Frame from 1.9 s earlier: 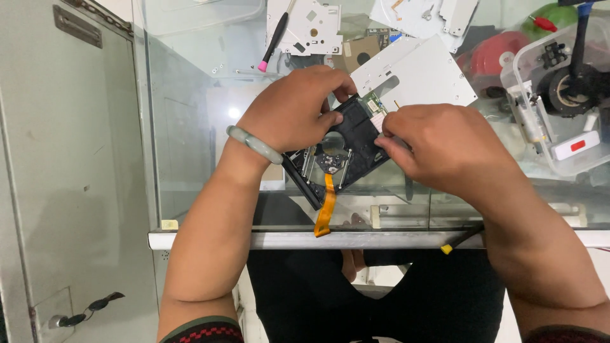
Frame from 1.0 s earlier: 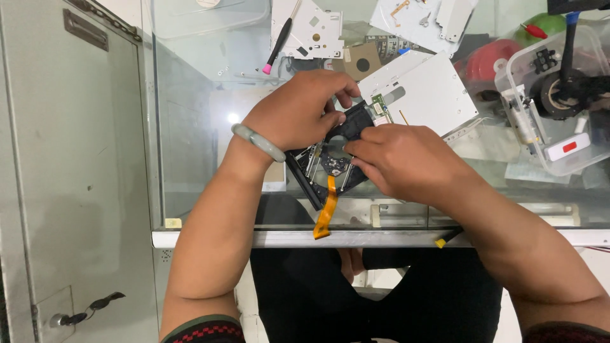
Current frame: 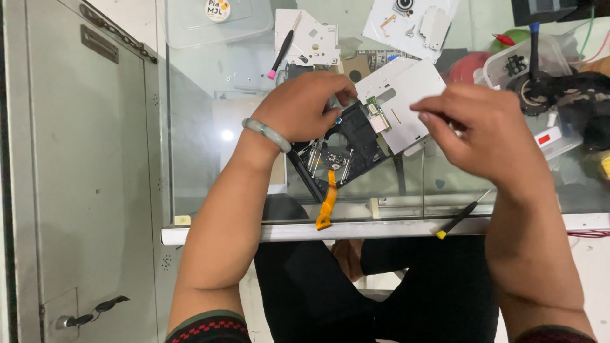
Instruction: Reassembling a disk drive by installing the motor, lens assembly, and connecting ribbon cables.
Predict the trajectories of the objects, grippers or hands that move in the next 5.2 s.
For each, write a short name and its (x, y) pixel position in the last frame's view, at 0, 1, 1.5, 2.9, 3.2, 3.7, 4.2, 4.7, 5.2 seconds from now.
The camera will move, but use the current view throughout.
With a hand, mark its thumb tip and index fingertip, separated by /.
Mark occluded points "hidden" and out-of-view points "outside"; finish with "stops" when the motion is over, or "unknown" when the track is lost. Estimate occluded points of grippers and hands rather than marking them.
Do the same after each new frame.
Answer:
black screwdriver with yellow cap: (464, 213) (423, 134) (406, 95) (381, 122) (380, 125) (377, 134) (379, 137) (367, 125) (375, 128)
left hand: (334, 109)/(350, 101) (322, 94)/(333, 101) (328, 97)/(338, 97) (333, 133)/(343, 106) (332, 134)/(342, 108) (342, 135)/(346, 122) (391, 139)/(396, 124) (392, 138)/(350, 121) (385, 123)/(388, 122)
right hand: (424, 118)/(413, 116) (421, 133)/(408, 132) (425, 92)/(397, 91) (368, 119)/(356, 134) (361, 126)/(356, 137) (358, 134)/(355, 141) (367, 153)/(361, 148) (363, 133)/(386, 135) (373, 138)/(371, 141)

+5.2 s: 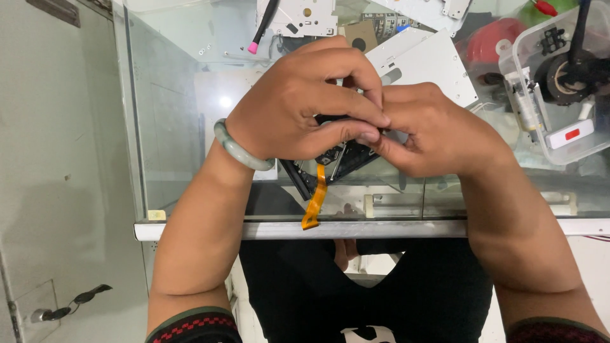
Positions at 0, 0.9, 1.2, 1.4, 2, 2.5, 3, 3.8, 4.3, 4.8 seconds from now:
optical disk drive with black tray and silver casing: (356, 151) (356, 151) (356, 151) (356, 151) (367, 113) (394, 112) (464, 19) outside outside outside
black screwdriver with yellow cap: (371, 127) (387, 131) (387, 138) (364, 79) (413, 25) (486, 9) outside outside outside outside
left hand: (382, 127)/(386, 125) (298, 31)/(332, 38) (277, 36)/(315, 31) (275, 38)/(307, 32) (307, 138)/(311, 107) (337, 126)/(345, 82) outside (296, 48)/outside (293, 59)/outside (290, 62)/outside
right hand: (369, 134)/(367, 137) (372, 138)/(361, 140) (388, 135)/(344, 130) (351, 148)/(356, 108) (401, 89)/(394, 67) (434, 70)/(465, 40) (558, 71)/(558, 106) (572, 101)/(552, 100) (583, 78)/(572, 91) outside/(606, 78)

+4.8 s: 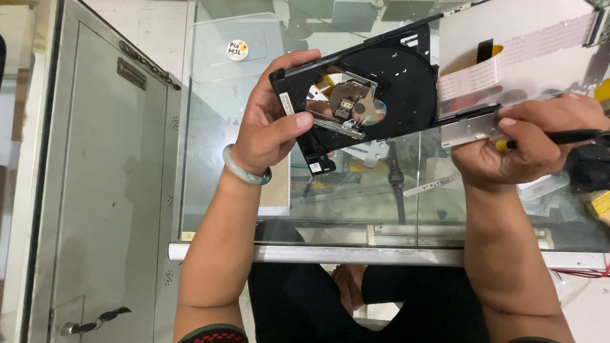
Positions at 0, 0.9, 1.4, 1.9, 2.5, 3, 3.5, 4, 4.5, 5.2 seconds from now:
optical disk drive with black tray and silver casing: (429, 84) (432, 81) (432, 80) (432, 80) (426, 87) (412, 97) (410, 101) stops
black screwdriver with yellow cap: (570, 137) (575, 132) (576, 129) (577, 128) (563, 115) (574, 99) (563, 90) (556, 84) stops
left hand: (310, 116)/(313, 57) (304, 111)/(313, 58) (303, 108)/(313, 52) (303, 109)/(313, 52) (284, 99)/(312, 69) (315, 96)/(319, 106) (313, 114)/(321, 110) (316, 122)/(319, 120) (317, 123)/(323, 114) (314, 120)/(322, 112)
right hand: (507, 127)/(507, 129) (514, 118)/(512, 122) (513, 115)/(513, 118) (518, 113)/(514, 116) (516, 86)/(552, 91) (513, 79)/(555, 55) (502, 78)/(578, 39) (501, 75)/(563, 35) (501, 78)/(560, 41) (499, 78)/(558, 40)

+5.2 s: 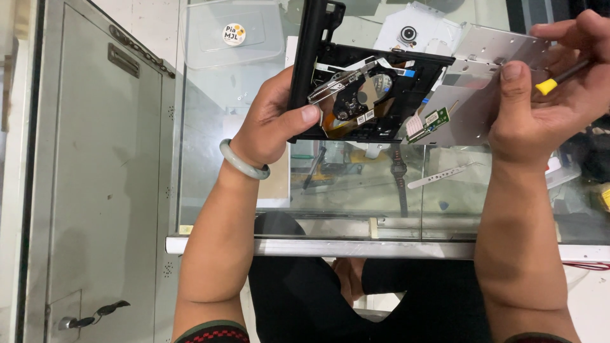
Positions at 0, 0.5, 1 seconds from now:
optical disk drive with black tray and silver casing: (419, 91) (418, 91) (421, 61)
black screwdriver with yellow cap: (577, 70) (574, 71) (602, 82)
left hand: (317, 107)/(325, 98) (314, 111)/(328, 94) (313, 76)/(326, 81)
right hand: (516, 61)/(583, 18) (515, 64)/(583, 19) (538, 69)/(536, 79)

